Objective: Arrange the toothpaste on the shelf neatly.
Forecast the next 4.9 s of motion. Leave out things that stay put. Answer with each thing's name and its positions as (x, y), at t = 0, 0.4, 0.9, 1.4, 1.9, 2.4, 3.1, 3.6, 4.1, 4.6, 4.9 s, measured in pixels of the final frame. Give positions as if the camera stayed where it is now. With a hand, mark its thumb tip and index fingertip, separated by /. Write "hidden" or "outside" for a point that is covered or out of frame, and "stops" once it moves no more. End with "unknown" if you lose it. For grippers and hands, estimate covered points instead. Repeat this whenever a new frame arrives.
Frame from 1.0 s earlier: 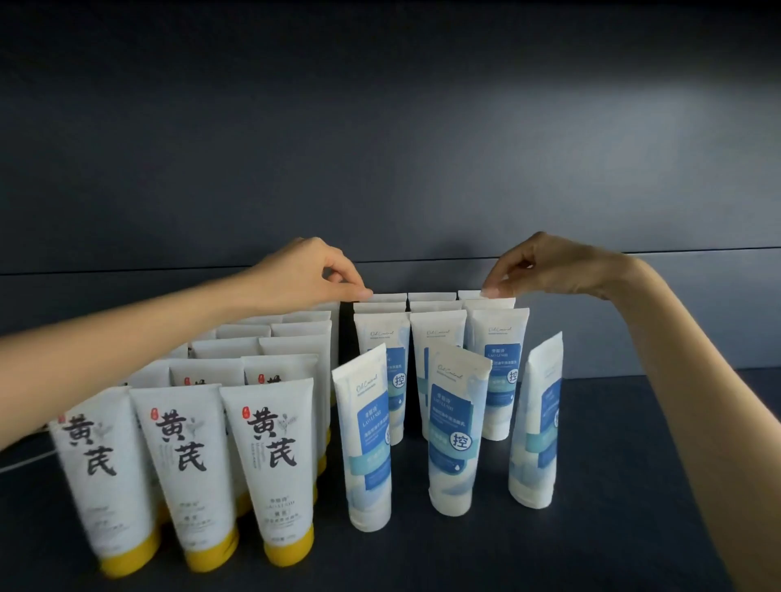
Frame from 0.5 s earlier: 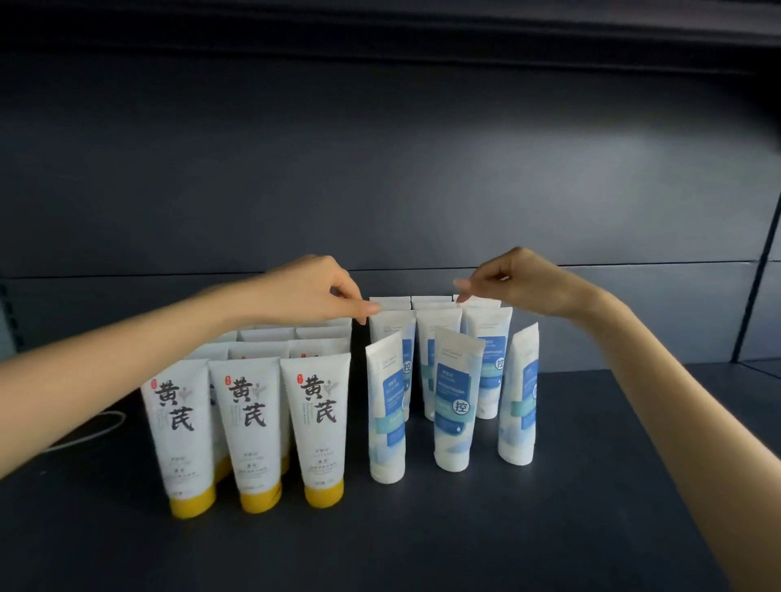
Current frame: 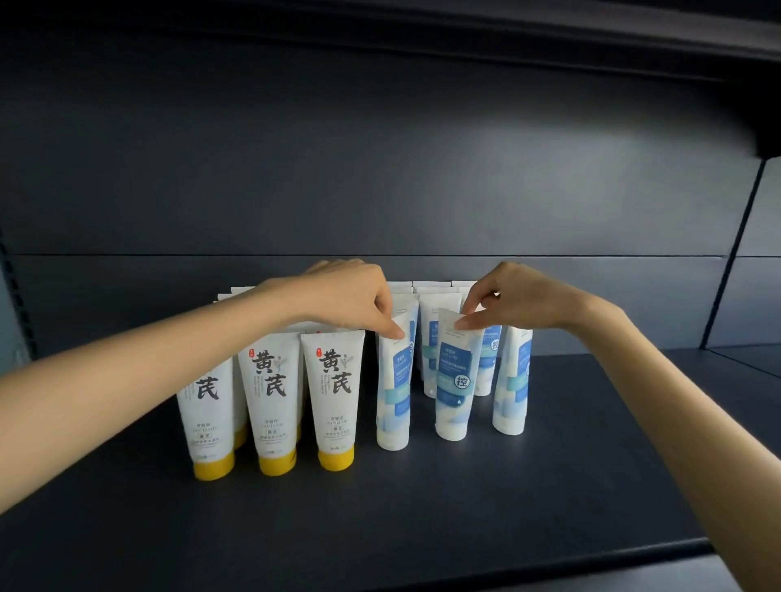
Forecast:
white and blue tube: (393, 382) (395, 364) (396, 360) stops
white and blue tube: (456, 376) (452, 373) (447, 362) (444, 357) stops
white and blue tube: (514, 376) (514, 376) (514, 376) (514, 376) (514, 376) (514, 376) (511, 371) (494, 355) stops
left hand: (409, 331)/(376, 327) (403, 319)/(384, 316) (403, 311)/(385, 310) (403, 308)/(384, 307) (401, 316)/(390, 313) (390, 309)/(380, 311) (384, 309)/(378, 310) (386, 307)/(380, 308) (391, 310)/(384, 309) stops
right hand: (452, 320)/(461, 319) (451, 325)/(466, 324) (446, 315)/(467, 313) (444, 312)/(460, 307) (451, 299)/(455, 301) (507, 298)/(504, 309) (525, 318)/(516, 323) (502, 305)/(508, 313) (505, 306)/(505, 314) (480, 279)/(481, 288) (450, 290)/(462, 297)

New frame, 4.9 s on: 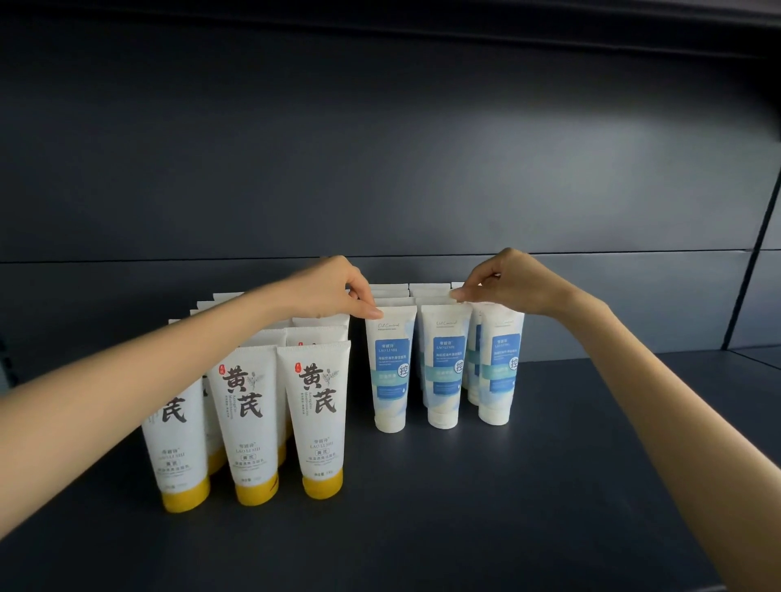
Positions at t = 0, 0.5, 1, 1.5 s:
left hand: (385, 316)/(375, 316) (396, 294)/(380, 306) (436, 294)/(433, 296) (442, 298)/(438, 297)
right hand: (448, 293)/(461, 300) (478, 282)/(475, 282) (499, 290)/(498, 293) (500, 296)/(498, 300)

